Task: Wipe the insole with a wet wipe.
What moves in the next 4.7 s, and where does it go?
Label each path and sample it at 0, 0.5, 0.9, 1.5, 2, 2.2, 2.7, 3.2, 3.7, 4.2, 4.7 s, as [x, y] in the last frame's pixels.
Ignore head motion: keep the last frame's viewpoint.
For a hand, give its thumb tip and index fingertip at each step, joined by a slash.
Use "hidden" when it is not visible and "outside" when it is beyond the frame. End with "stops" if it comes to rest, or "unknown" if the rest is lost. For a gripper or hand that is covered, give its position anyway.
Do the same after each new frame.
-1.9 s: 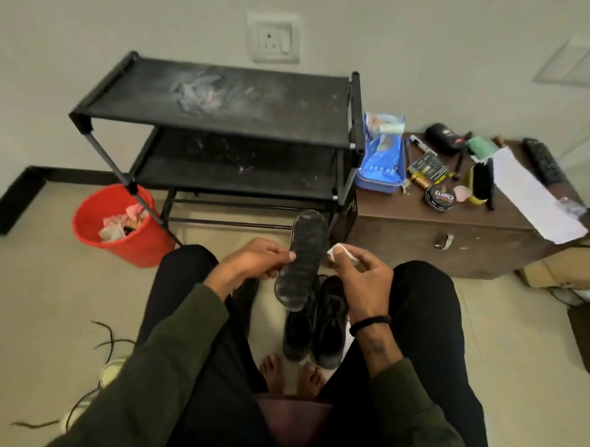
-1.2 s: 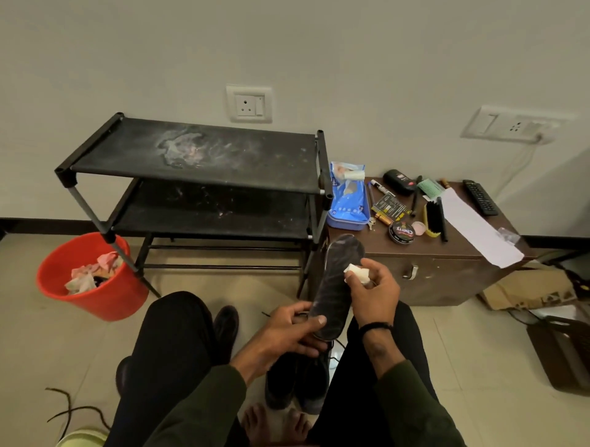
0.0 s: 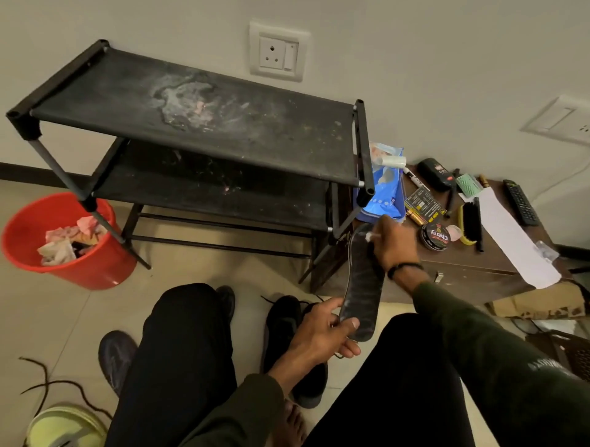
black insole: [364, 282] [360, 282] [362, 274] [363, 269] [361, 278] [363, 278] [366, 278] [368, 276] [388, 257] [389, 246] [387, 244]
small white wet wipe: [371, 237] [373, 230] [376, 240] [376, 220] [364, 228] [359, 247] [377, 250] [392, 266] [403, 252] [401, 236] [393, 235]
left hand: [356, 319]/[358, 307] [346, 317]/[350, 308] [341, 303]/[347, 294] [348, 299]/[344, 266] [349, 302]/[347, 277] [345, 304]/[347, 284] [342, 306]/[345, 295] [339, 308]/[341, 294] [373, 282]/[375, 274] [382, 263]/[380, 242] [377, 258]/[383, 240]
right hand: [378, 236]/[375, 235] [378, 231]/[378, 230] [376, 240]/[382, 239] [384, 217]/[383, 221] [373, 226]/[372, 229] [369, 246]/[370, 250] [388, 251]/[388, 253] [398, 266]/[398, 263] [400, 251]/[408, 252] [406, 236]/[403, 232] [389, 251]/[383, 247]

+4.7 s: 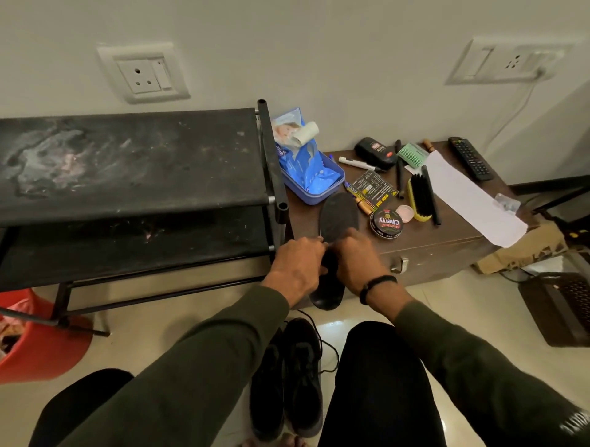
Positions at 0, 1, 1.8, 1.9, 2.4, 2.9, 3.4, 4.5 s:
small white wet wipe: [339, 236] [320, 239] [329, 205] [328, 207] [328, 206] [328, 205] [327, 195] [320, 218]
left hand: [325, 268]/[328, 245] [319, 259]/[324, 249] [319, 263]/[319, 254] [318, 264]/[320, 256] [321, 252]/[326, 239] [324, 257]/[328, 244] stops
right hand: [337, 255]/[332, 252] [324, 235]/[321, 233] [337, 200]/[337, 205] [335, 204]/[334, 204] [342, 231]/[339, 228] [332, 213]/[332, 206] [333, 193]/[332, 189] [333, 216]/[325, 219]

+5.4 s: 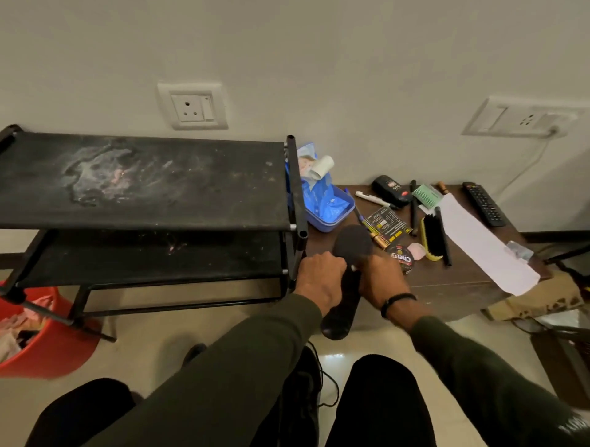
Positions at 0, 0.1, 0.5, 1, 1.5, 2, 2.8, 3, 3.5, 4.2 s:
black insole: [348, 281] [350, 281] [353, 279] [354, 280] [351, 279] [353, 277] [351, 279] [351, 279] [348, 279] [356, 247]
small white wet wipe: [354, 267] [358, 283] hidden hidden hidden [351, 225] [339, 223] [343, 236] [353, 274] [367, 242]
left hand: [334, 285]/[341, 273] [335, 288]/[340, 274] [339, 284]/[345, 273] [340, 282]/[346, 270] [339, 283]/[346, 270] [339, 280]/[344, 258] [335, 272]/[344, 260] [334, 271]/[343, 260] [330, 283]/[342, 258] [344, 245]/[342, 231]
right hand: [362, 277]/[357, 270] [368, 290]/[361, 287] [365, 260]/[365, 251] [351, 248]/[353, 243] [354, 272]/[352, 273] [355, 221]/[357, 220] [345, 222]/[342, 215] [345, 240]/[339, 234] [358, 277]/[354, 269] [371, 245]/[366, 239]

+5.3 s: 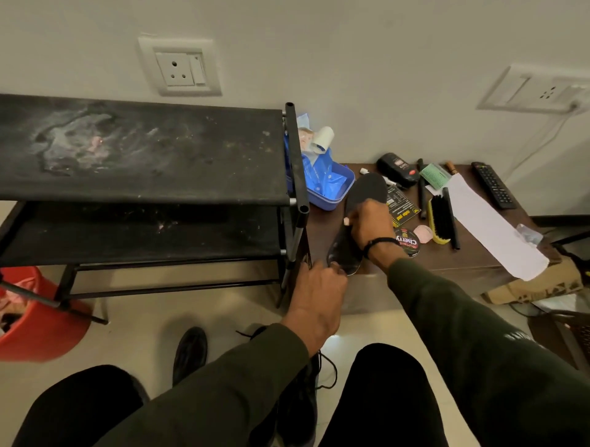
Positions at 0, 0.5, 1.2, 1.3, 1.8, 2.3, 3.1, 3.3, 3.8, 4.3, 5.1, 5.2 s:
small white wet wipe: [347, 221] [333, 258] [330, 242] [330, 231] [338, 221] [341, 253] [357, 254] [361, 239] [350, 247] [339, 256] [329, 251] [327, 259]
left hand: [322, 298]/[337, 272] [325, 298]/[337, 279] [329, 302]/[338, 273] [328, 301]/[337, 272] [330, 300]/[338, 271] [332, 293]/[339, 276] [333, 290]/[342, 270] [330, 289]/[343, 267] [330, 292]/[343, 269] [325, 311]/[343, 261] [336, 306]/[341, 262] [335, 308]/[338, 262]
right hand: [358, 222]/[354, 222] [346, 261]/[336, 261] [343, 237]/[341, 240] [337, 228]/[340, 225] [345, 221]/[346, 223] [344, 258]/[346, 264] [363, 258]/[364, 255] [367, 235]/[370, 233] [357, 221]/[360, 216] [354, 259]/[344, 257] [331, 251]/[334, 251] [331, 257]/[332, 255]

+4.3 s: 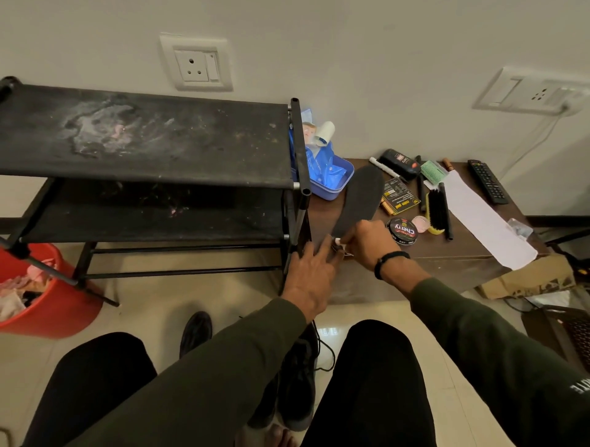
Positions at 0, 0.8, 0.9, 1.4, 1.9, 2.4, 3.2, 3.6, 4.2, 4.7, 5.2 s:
black insole: [357, 210] [356, 208] [356, 207] [372, 203] [378, 201] [378, 201] [372, 205] stops
small white wet wipe: [338, 242] [329, 237] [327, 245] [352, 229] [357, 224] [356, 237] [367, 210] [346, 229] hidden hidden [351, 230]
left hand: [324, 292]/[342, 246] [334, 287]/[339, 247] [333, 290]/[337, 248] [332, 281]/[330, 251] [335, 248]/[345, 229] [336, 246]/[345, 229] [332, 265]/[349, 234] [335, 262]/[347, 241] [344, 230]/[354, 216] [336, 229]/[339, 225] [334, 229]/[334, 218]
right hand: [352, 245]/[342, 243] [331, 237]/[334, 237] [330, 243]/[331, 241] [358, 226]/[355, 223] [356, 229]/[361, 229] [363, 240]/[362, 241] [371, 213]/[371, 206] [352, 229]/[349, 230] [342, 257]/[335, 253] [350, 243]/[345, 241] [357, 234]/[353, 232]

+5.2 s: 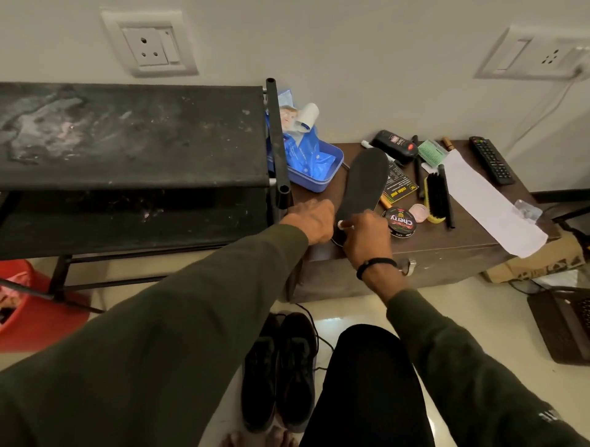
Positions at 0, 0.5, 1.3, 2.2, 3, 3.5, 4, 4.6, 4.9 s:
black insole: [360, 197] [359, 200] [359, 201] [359, 199] [362, 200] [363, 211] [350, 213] [350, 204] [352, 206]
small white wet wipe: [342, 225] [359, 183] [348, 241] [337, 213] [365, 207] [351, 264] [352, 212] [359, 225] [363, 232]
left hand: [322, 226]/[323, 213] [332, 256]/[342, 229] [324, 276]/[337, 246] [332, 274]/[337, 253] [348, 245]/[336, 232] [344, 257]/[339, 226] [323, 227]/[330, 197] [340, 204]/[338, 194] [352, 221]/[339, 210]
right hand: [349, 229]/[345, 227] [368, 187]/[362, 183] [351, 240]/[347, 240] [347, 219]/[339, 215] [372, 209]/[372, 208] [354, 256]/[349, 254] [360, 214]/[355, 206] [329, 239]/[327, 240] [330, 273]/[322, 272]

